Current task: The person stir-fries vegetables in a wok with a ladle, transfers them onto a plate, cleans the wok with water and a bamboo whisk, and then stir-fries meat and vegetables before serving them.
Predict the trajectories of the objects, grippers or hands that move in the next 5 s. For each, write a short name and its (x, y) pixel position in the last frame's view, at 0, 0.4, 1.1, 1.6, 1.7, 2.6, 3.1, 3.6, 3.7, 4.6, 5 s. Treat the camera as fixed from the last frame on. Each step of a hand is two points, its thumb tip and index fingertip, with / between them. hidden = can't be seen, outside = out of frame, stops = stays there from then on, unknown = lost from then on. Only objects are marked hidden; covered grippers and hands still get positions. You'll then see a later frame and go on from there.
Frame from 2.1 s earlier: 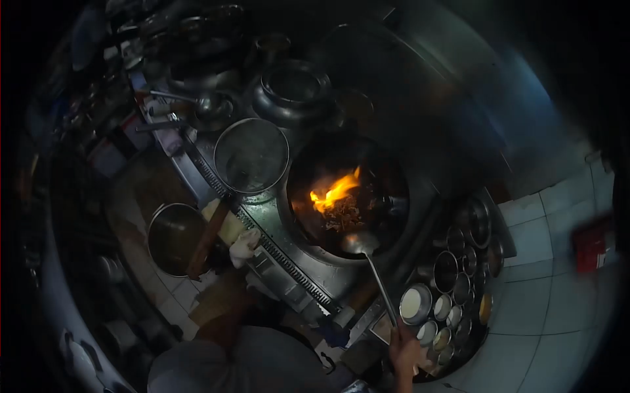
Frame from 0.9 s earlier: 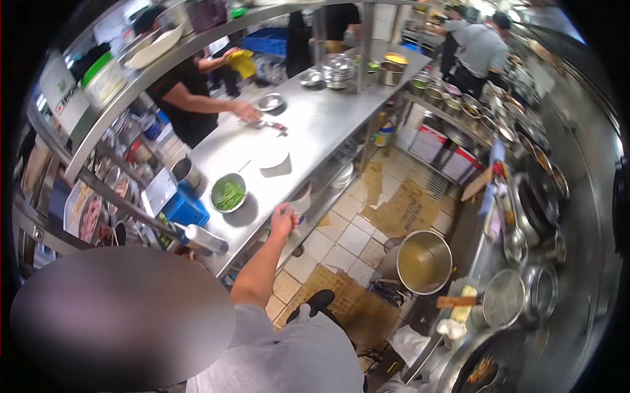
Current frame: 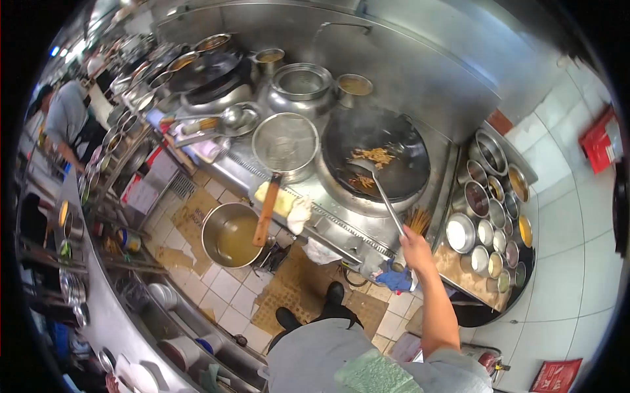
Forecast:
long steel ladle: (384, 196) (416, 180) (401, 181) (401, 177) (405, 186) (394, 204) (405, 167) hidden hidden hidden (428, 169)
small steel bowl: (168, 391) (162, 377) (296, 143) (338, 119) (349, 122) (350, 107) (240, 174) (174, 385) outside outside outside
squeeze bottle with white nozzle: outside outside outside outside outside outside outside outside outside (263, 338) (309, 218)
green beans: (169, 392) (162, 378) (290, 155) (331, 137) (343, 141) (369, 163) stops
left hand: (181, 390)/(187, 385) (174, 385)/(179, 382) (270, 156)/(270, 159) (321, 126)/(320, 129) (334, 129)/(332, 130) (331, 115)/(328, 113) (225, 196)/(225, 198) outside outside unknown
right hand: (405, 235)/(407, 225) (417, 202)/(417, 197) (404, 213)/(407, 208) (400, 216)/(406, 209) (403, 223)/(409, 218) (409, 254)/(414, 245) (417, 198)/(419, 189) (358, 219)/(360, 207) (330, 226)/(332, 214) unknown

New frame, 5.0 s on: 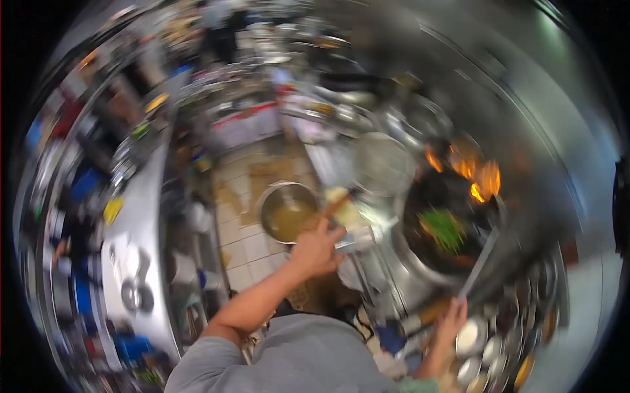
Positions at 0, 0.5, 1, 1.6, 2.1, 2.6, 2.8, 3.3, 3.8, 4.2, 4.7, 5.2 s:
long steel ladle: (479, 263) (478, 299) (478, 297) (470, 279) (450, 265) (438, 287) (442, 275) (447, 249) (468, 282) (457, 268) (447, 260) (455, 262)
squeeze bottle with white nozzle: (352, 241) (436, 238) (435, 232) (421, 219) (403, 232) (394, 218) (299, 213) hidden hidden hidden hidden hidden
green beans: (442, 228) (442, 228) (442, 228) (442, 228) (436, 225) (436, 226) (439, 222) (442, 223) (450, 234) (451, 232) (452, 223) (452, 215)
left hand: (344, 253)/(342, 231) (419, 233)/(422, 225) (420, 227)/(421, 221) (402, 215)/(407, 206) (386, 242)/(390, 222) (382, 240)/(380, 214) (303, 244)/(295, 224) (155, 316)/(153, 319) (166, 316)/(160, 317) (334, 257)/(331, 237) (352, 236)/(362, 221) (359, 198)/(376, 217)
right hand: (455, 303)/(461, 297) (452, 328)/(460, 324) (449, 330)/(455, 325) (450, 301)/(455, 296) (438, 291)/(446, 284) (423, 323)/(433, 314) (431, 306)/(440, 299) (444, 277)/(453, 266) (453, 324)/(462, 317) (449, 305)/(452, 298) (431, 294)/(437, 291) (435, 285)/(439, 286)

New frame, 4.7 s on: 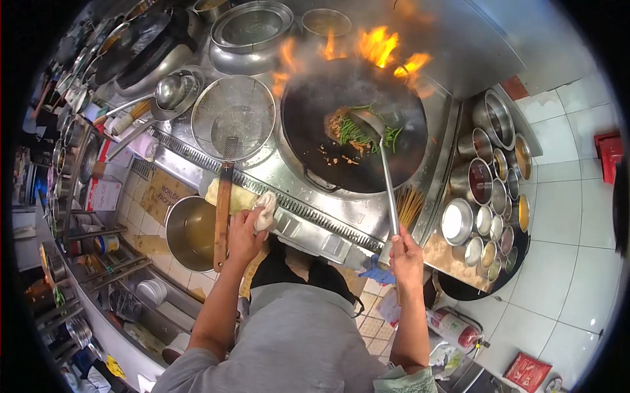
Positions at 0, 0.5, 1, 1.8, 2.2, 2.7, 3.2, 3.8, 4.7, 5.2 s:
long steel ladle: (388, 182) (399, 179) (409, 171) (379, 249) (383, 201) (378, 174) (386, 238) (388, 252) (382, 175) (387, 238)
black wok: (353, 126) (353, 126) (354, 125) (343, 148) (344, 152) (350, 132) (343, 142) (342, 152) (348, 136) (344, 136)
white cloth: (264, 211) (247, 225) (299, 188) (319, 222) (313, 240) (314, 211) (319, 211) (317, 230) (312, 214) (317, 204)
green beans: (365, 131) (360, 122) (347, 125) (354, 162) (388, 111) (375, 134) (351, 151) (355, 157) (363, 124) (345, 147)
left hand: (264, 230)/(260, 208) (231, 205)/(268, 208) (288, 166)/(307, 178) (331, 212)/(334, 217) (320, 234)/(322, 230) (322, 207)/(325, 204) (322, 200)/(326, 204) (327, 217)/(330, 219) (321, 211)/(322, 206) (319, 199)/(322, 199)
right hand: (395, 237)/(398, 224) (394, 226)/(397, 216) (398, 201)/(401, 195) (406, 309)/(409, 291) (386, 268)/(396, 249) (378, 225)/(387, 209) (402, 302)/(409, 277) (403, 314)/(409, 290) (383, 232)/(394, 211) (404, 297)/(409, 273)

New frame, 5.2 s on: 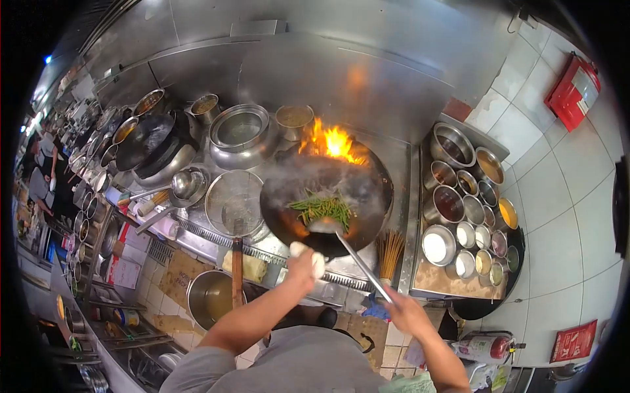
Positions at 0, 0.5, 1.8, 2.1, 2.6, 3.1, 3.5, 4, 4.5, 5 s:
long steel ladle: (358, 261) (364, 272) (360, 266) (357, 225) (366, 210) (351, 249) (355, 225) (342, 241) (367, 278) (364, 249)
black wok: (325, 204) (325, 208) (322, 213) (325, 206) (330, 191) (330, 200) (328, 203) (328, 199) (321, 221) (327, 208)
white cloth: (310, 258) (312, 271) (308, 273) (307, 277) (314, 245) (313, 250) (308, 276) (313, 255) (310, 281) (317, 275)
green beans: (322, 210) (329, 204) (324, 210) (330, 181) (325, 198) (338, 196) (336, 169) (341, 217) (333, 217) (333, 182)
left hand: (309, 251)/(311, 251) (312, 259)/(315, 261) (310, 261)/(312, 263) (314, 271)/(313, 266) (316, 236)/(319, 236) (315, 242)/(318, 243) (313, 271)/(316, 268) (317, 246)/(319, 249) (314, 266)/(316, 264) (317, 268)/(320, 266)
right hand: (386, 304)/(386, 285) (393, 317)/(392, 298) (390, 317)/(392, 298) (371, 274)/(376, 255) (366, 234)/(368, 223) (380, 302)/(379, 284) (365, 273)/(371, 257) (365, 283)/(366, 267) (397, 325)/(398, 304) (378, 297)/(383, 280)

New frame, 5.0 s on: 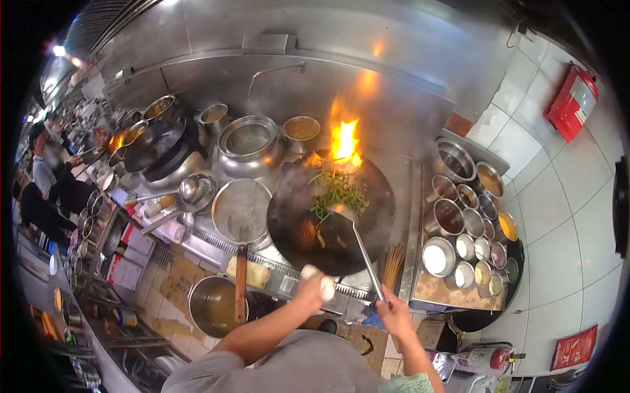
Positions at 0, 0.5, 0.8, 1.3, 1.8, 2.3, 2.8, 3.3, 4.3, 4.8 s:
long steel ladle: (366, 257) (361, 238) (388, 242) (348, 250) (361, 243) (356, 236) (354, 239) (389, 244) (353, 256) (331, 277)
black wok: (331, 218) (329, 227) (331, 207) (333, 205) (333, 212) (333, 208) (333, 209) (331, 213) (328, 226) (321, 228)
white cloth: (320, 282) (313, 297) (321, 261) (319, 254) (315, 274) (316, 269) (314, 267) (303, 268) (303, 290) (300, 288)
green beans: (338, 194) (336, 185) (330, 216) (344, 211) (337, 198) (339, 198) (332, 203) (329, 205) (338, 209) (314, 231)
left hand: (320, 275)/(322, 274) (319, 289)/(314, 279) (322, 253)/(324, 253) (321, 245)/(324, 246) (318, 269)/(319, 268) (318, 264)/(320, 262) (319, 263)/(321, 262) (308, 265)/(301, 259) (307, 284)/(307, 280) (307, 284)/(305, 281)
right hand: (379, 304)/(384, 287) (372, 288)/(378, 270) (397, 283)/(399, 270) (373, 285)/(372, 269) (374, 286)/(377, 274) (369, 279)/(371, 267) (368, 285)/(372, 272) (386, 286)/(398, 269) (354, 297)/(357, 284) (344, 304)/(333, 297)

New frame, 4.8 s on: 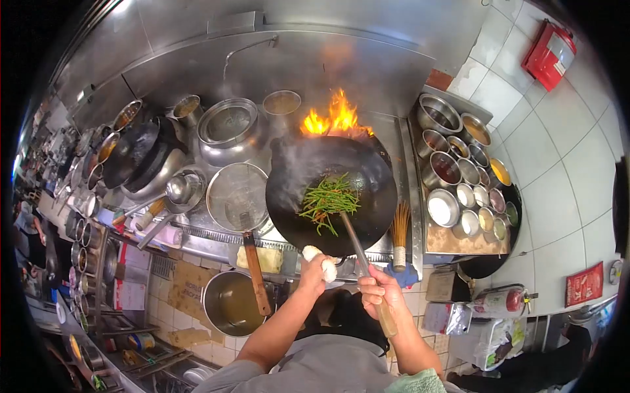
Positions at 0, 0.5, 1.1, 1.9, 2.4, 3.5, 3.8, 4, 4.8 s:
long steel ladle: (355, 244) (354, 236) (357, 239) (373, 245) outside outside stops
black wok: (330, 196) (329, 196) (330, 196) (325, 234) outside outside outside stops
white cloth: (321, 263) (322, 266) (321, 266) (329, 289) outside outside outside stops
green beans: (330, 199) (335, 187) (334, 196) (317, 229) outside outside stops
left hand: (327, 257)/(323, 255) (327, 259)/(323, 256) (327, 252)/(323, 255) (327, 276)/(330, 277) outside outside outside outside outside
right hand: (374, 268)/(362, 264) (362, 263)/(358, 256) (371, 269)/(368, 264) (413, 264)/(403, 258) (332, 374)/(308, 383) outside outside stops

